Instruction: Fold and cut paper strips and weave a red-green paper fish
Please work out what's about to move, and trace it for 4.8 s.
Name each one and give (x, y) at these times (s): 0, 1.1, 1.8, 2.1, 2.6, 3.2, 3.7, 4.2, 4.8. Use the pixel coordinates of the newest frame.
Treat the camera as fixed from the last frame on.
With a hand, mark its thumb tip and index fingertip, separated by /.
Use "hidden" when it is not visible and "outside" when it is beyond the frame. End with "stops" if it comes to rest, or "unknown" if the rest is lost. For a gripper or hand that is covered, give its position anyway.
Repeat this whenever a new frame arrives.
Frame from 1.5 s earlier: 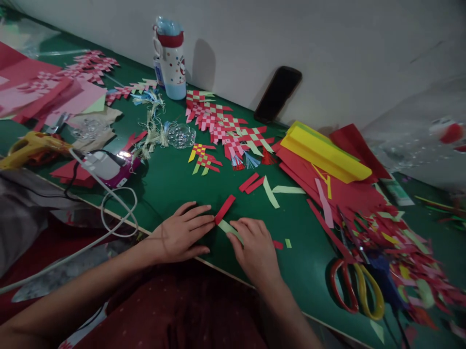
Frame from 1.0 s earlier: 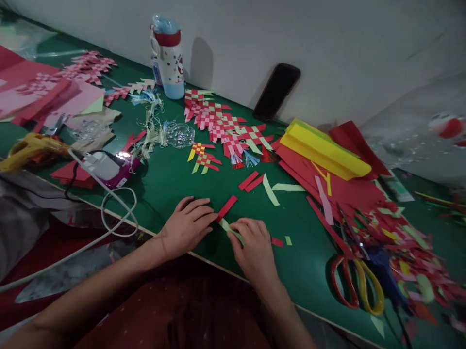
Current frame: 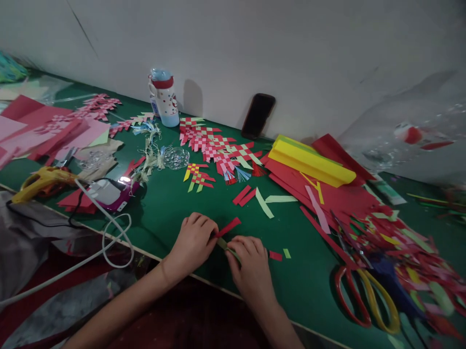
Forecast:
folded red paper strip: (229, 228) (228, 227) (218, 215) (225, 220) (246, 231) (249, 231) (247, 230) (234, 239) (235, 236)
folded light green paper strip: (228, 249) (225, 248) (229, 244) (235, 251) (242, 262) (240, 261) (241, 269) (238, 256) (234, 250)
left hand: (213, 235)/(215, 235) (223, 237)/(221, 240) (214, 222)/(212, 226) (219, 229)/(217, 232) (233, 245)/(234, 235) (233, 242)/(234, 240) (228, 238)/(231, 238) (215, 261)/(221, 256) (226, 276)/(230, 252)
right hand: (230, 250)/(226, 249) (227, 247)/(224, 254) (243, 254)/(242, 266) (264, 243)/(262, 237) (238, 233)/(237, 237) (239, 233)/(238, 235) (237, 232)/(236, 235) (233, 239)/(234, 244) (237, 234)/(236, 235)

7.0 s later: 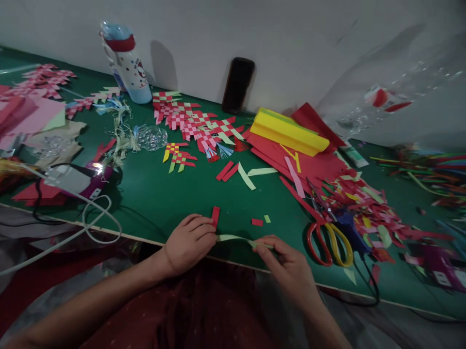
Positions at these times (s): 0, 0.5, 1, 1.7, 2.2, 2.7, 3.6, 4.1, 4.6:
folded red paper strip: (216, 216) (226, 237) (225, 236) (224, 240) (220, 244) (220, 246) (212, 240) (212, 198) (210, 202)
folded light green paper strip: (236, 238) (250, 204) (250, 206) (251, 206) (248, 210) (247, 209) (237, 215) (229, 221) (226, 228)
left hand: (214, 240)/(217, 240) (218, 214)/(218, 221) (223, 221)/(224, 221) (223, 216)/(221, 226) (219, 217)/(219, 225) (218, 219)/(218, 228) (214, 220)/(214, 226) (206, 209)/(211, 209) (205, 237)/(209, 219)
right hand: (258, 245)/(252, 247) (261, 214)/(254, 208) (236, 207)/(235, 209) (234, 208)/(233, 210) (244, 204)/(240, 210) (221, 217)/(223, 218) (260, 201)/(258, 203) (250, 233)/(243, 234) (247, 241)/(240, 243)

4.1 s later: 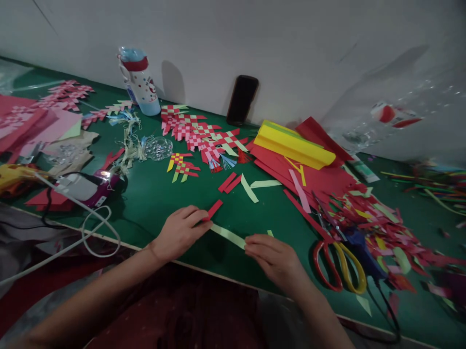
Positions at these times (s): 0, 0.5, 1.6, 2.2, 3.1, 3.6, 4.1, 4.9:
folded light green paper strip: (229, 236) (226, 243) (240, 243) stops
folded red paper strip: (233, 184) (233, 184) (233, 184) (232, 186) (260, 222) (257, 249) (272, 250) (266, 255)
left hand: (207, 222)/(212, 222) (204, 251)/(210, 233) (216, 266)/(218, 233) (213, 268)/(219, 235) (216, 247)/(220, 230) (223, 235)/(220, 232) (217, 235)/(222, 223) (219, 225)/(217, 232)
right hand: (251, 250)/(244, 251) (247, 259)/(241, 260) (250, 188)/(246, 184) (234, 177)/(229, 174) (262, 229)/(263, 232) (264, 258)/(261, 256) (276, 262)/(273, 256) (273, 265)/(268, 258)

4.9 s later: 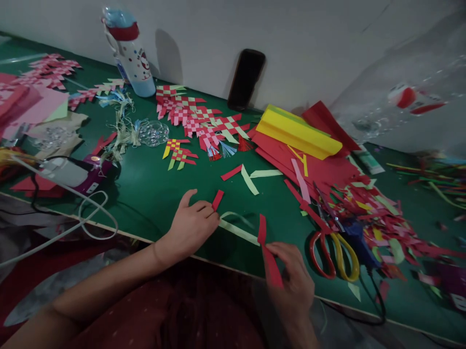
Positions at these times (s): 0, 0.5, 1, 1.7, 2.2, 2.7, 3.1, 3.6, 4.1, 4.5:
folded light green paper strip: (239, 232) (226, 201) (242, 222) (246, 224) (243, 227) (239, 229) (240, 226) (240, 202) (226, 193) (221, 190)
folded red paper strip: (264, 244) (220, 234) (217, 226) (222, 215) (273, 236) (281, 231) (282, 224) (290, 225) (262, 209) (228, 210)
left hand: (217, 214)/(215, 221) (214, 217)/(213, 221) (204, 221)/(217, 220) (212, 220)/(217, 217) (209, 217)/(214, 219) (211, 217)/(214, 220) (215, 220)/(216, 220) (216, 217)/(214, 219) (211, 215)/(212, 220) (211, 214)/(213, 218)
right hand: (270, 254)/(265, 248) (229, 229)/(222, 229) (223, 231)/(218, 225) (229, 230)/(224, 224) (282, 241)/(285, 238) (304, 241)/(333, 231) (261, 235)/(257, 234) (296, 228)/(290, 213) (275, 224)/(269, 221) (238, 222)/(232, 225)

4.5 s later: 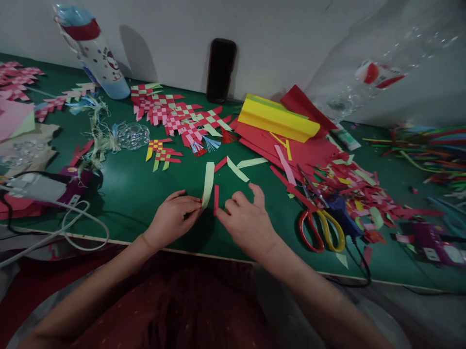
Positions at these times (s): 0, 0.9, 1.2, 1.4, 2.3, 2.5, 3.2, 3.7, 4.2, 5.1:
folded light green paper strip: (208, 184) (226, 215) (218, 217) (217, 214) (210, 215) (211, 215) (222, 215) (231, 217) (231, 214) (232, 219)
folded red paper strip: (216, 203) (208, 229) (210, 224) (207, 223) (209, 201) (209, 200) (210, 197) (209, 196) (208, 198) (212, 198)
left hand: (200, 209)/(203, 213) (204, 217)/(207, 215) (193, 218)/(207, 211) (192, 218)/(206, 211) (195, 218)/(204, 219) (195, 217)/(203, 219) (204, 211)/(207, 213) (203, 208)/(209, 209) (199, 209)/(205, 214) (201, 216)/(206, 215)
right hand: (227, 213)/(223, 217) (225, 234)/(218, 221) (216, 226)/(207, 225) (216, 222)/(209, 220) (209, 208)/(208, 209) (209, 208)/(208, 209) (216, 228)/(207, 227) (217, 233)/(205, 228) (217, 231)/(207, 229) (237, 199)/(240, 185)

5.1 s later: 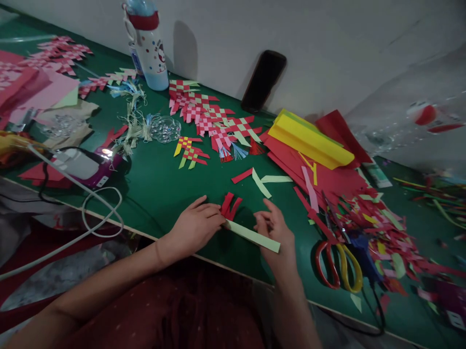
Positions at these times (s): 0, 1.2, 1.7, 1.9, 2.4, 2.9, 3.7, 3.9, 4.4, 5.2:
folded light green paper strip: (253, 236) (229, 222) (235, 226) (235, 225) (238, 225) (231, 225) (240, 230) (244, 231) (245, 231) (239, 229)
left hand: (221, 225)/(225, 224) (217, 232)/(224, 224) (215, 231)/(223, 223) (215, 231)/(223, 223) (214, 231)/(223, 224) (220, 246)/(225, 226) (222, 251)/(228, 227) (223, 233)/(230, 223) (223, 219)/(232, 213) (226, 256)/(227, 227)
right hand: (260, 216)/(264, 201) (233, 225)/(227, 212) (232, 229)/(231, 211) (232, 225)/(231, 212) (235, 225)/(235, 214) (237, 220)/(228, 209) (254, 226)/(245, 216) (252, 240)/(242, 232) (253, 242)/(243, 234) (253, 234)/(245, 224)

